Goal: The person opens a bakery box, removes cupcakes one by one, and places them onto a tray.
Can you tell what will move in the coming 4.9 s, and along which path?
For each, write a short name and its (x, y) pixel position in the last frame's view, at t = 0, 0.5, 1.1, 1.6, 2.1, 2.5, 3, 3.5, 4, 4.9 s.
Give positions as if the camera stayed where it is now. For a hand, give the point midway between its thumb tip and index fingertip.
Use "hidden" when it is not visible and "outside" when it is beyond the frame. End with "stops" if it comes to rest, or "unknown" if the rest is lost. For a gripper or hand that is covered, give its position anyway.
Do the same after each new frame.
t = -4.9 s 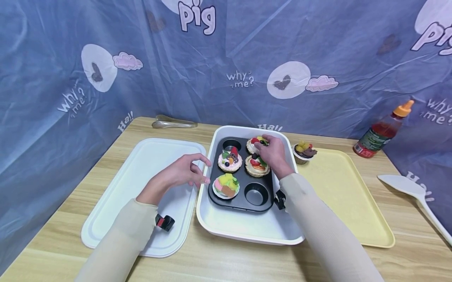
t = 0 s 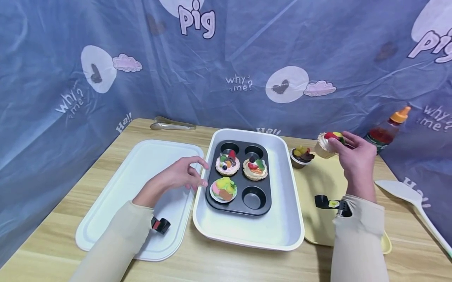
cream cupcake with red and yellow fruit: (328, 145) (331, 153) (330, 158) stops
right hand: (343, 135) (344, 145) (343, 152) (342, 154) (341, 154) (342, 154) (350, 136) (325, 120) (285, 131) (261, 149)

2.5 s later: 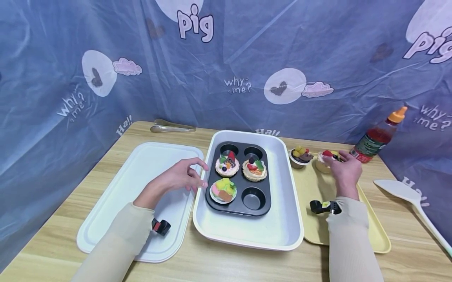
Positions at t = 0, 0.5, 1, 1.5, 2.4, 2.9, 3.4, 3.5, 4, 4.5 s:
right hand: (341, 154) (348, 136) (323, 121) (283, 132) (260, 150) (259, 158) (258, 165) (258, 166) stops

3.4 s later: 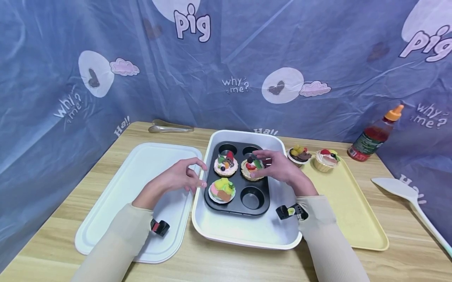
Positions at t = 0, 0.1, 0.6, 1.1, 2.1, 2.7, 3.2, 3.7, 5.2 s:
cream cupcake with dark berry, strawberry and green leaf: (253, 168) (253, 168) (253, 168) (253, 168) (252, 168) (253, 168) (252, 169) (253, 168) (273, 153)
right hand: (257, 165) (257, 165) (257, 168) (258, 168) (257, 168) (257, 169) (257, 169) (257, 169) (279, 152)

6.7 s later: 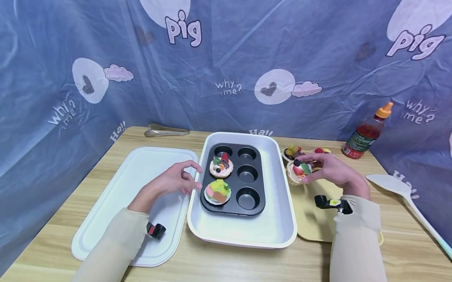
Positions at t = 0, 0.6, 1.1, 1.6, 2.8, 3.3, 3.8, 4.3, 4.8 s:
right hand: (305, 172) (306, 176) (308, 177) (307, 177) (307, 174) (308, 170) (308, 168) (308, 165) (306, 160)

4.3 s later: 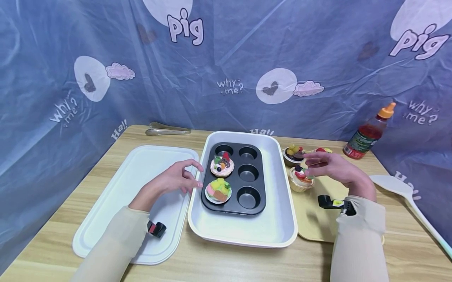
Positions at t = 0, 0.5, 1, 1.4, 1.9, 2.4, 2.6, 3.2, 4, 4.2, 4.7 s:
right hand: (310, 165) (308, 160) (310, 157) (310, 154) (292, 149) (263, 152) (249, 152) (217, 152) (223, 156) (223, 158) (223, 163)

